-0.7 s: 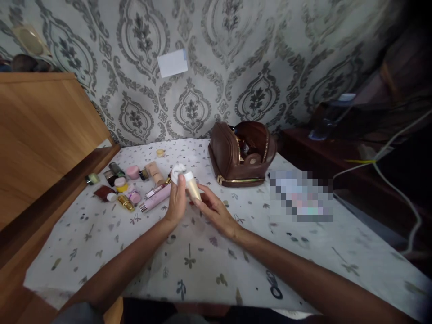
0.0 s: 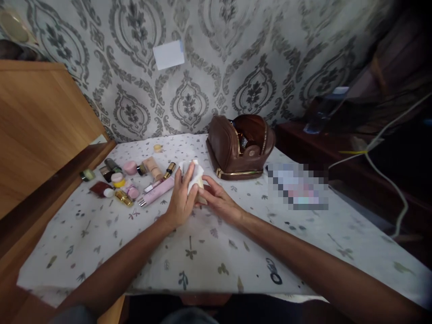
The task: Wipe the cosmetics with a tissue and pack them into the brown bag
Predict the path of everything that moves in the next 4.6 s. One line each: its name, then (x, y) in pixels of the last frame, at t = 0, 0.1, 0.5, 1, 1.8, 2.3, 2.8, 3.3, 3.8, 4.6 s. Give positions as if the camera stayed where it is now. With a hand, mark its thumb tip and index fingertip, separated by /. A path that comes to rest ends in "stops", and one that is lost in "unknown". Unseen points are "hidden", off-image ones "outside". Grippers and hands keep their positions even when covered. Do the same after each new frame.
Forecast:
cream-yellow tube with white cap: (199, 183) (196, 185) (208, 173) (209, 174) (199, 200) (211, 196) (215, 183) (218, 186) (214, 194) (204, 199)
white tissue: (195, 176) (191, 176) (204, 183) (212, 194) (190, 180) (198, 179) (225, 206) (210, 200) (203, 194) (203, 187)
left hand: (196, 184)/(194, 163) (195, 184)/(194, 164) (202, 192)/(204, 170) (207, 200)/(217, 188) (186, 173)/(189, 180) (193, 182)/(199, 169) (214, 210)/(232, 204) (206, 201)/(215, 196) (200, 193)/(208, 189) (194, 184)/(193, 172)
right hand: (198, 189)/(194, 177) (197, 191)/(193, 180) (208, 175)/(198, 174) (213, 168)/(200, 174) (192, 210)/(189, 194) (205, 178)/(199, 184) (214, 170)/(206, 179) (217, 167)/(209, 177) (209, 175)/(202, 180) (202, 179)/(193, 182)

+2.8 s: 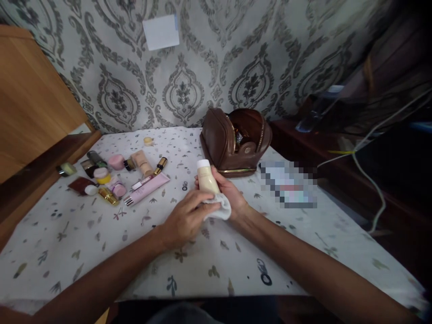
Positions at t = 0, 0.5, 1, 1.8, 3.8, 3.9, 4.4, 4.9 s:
cream-yellow tube with white cap: (208, 181) (211, 183) (206, 192) (196, 198) (297, 126) (308, 109) (261, 114) (235, 125)
white tissue: (219, 208) (202, 200) (196, 194) (195, 186) (211, 192) (210, 195) (209, 196) (207, 198)
left hand: (207, 212)/(227, 206) (198, 201)/(209, 196) (192, 192)/(201, 188) (186, 182)/(185, 169) (218, 180)/(210, 177) (216, 188)/(212, 183) (210, 187)/(211, 185) (209, 187)/(205, 189)
right hand: (208, 167)/(199, 176) (211, 164)/(202, 174) (202, 172)/(194, 178) (195, 176)/(185, 180) (312, 140)/(310, 117) (318, 119)/(325, 95) (268, 122)/(257, 105) (245, 125)/(228, 121)

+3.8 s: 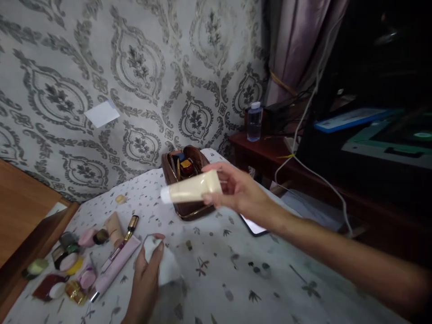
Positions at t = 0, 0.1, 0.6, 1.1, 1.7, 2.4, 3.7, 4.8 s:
cream-yellow tube with white cap: (192, 188) (199, 167) (185, 165) (179, 170) hidden hidden hidden hidden
left hand: (166, 243)/(163, 238) (169, 250)/(166, 244) (167, 249)/(169, 244) (167, 248)/(169, 247) stops
right hand: (204, 200)/(203, 174) (208, 175)/(207, 153) (194, 168)/(179, 159) (188, 168)/(173, 169) (182, 170)/(174, 170) (185, 169)/(174, 169) (189, 171)/(185, 173) (183, 166)/(181, 171)

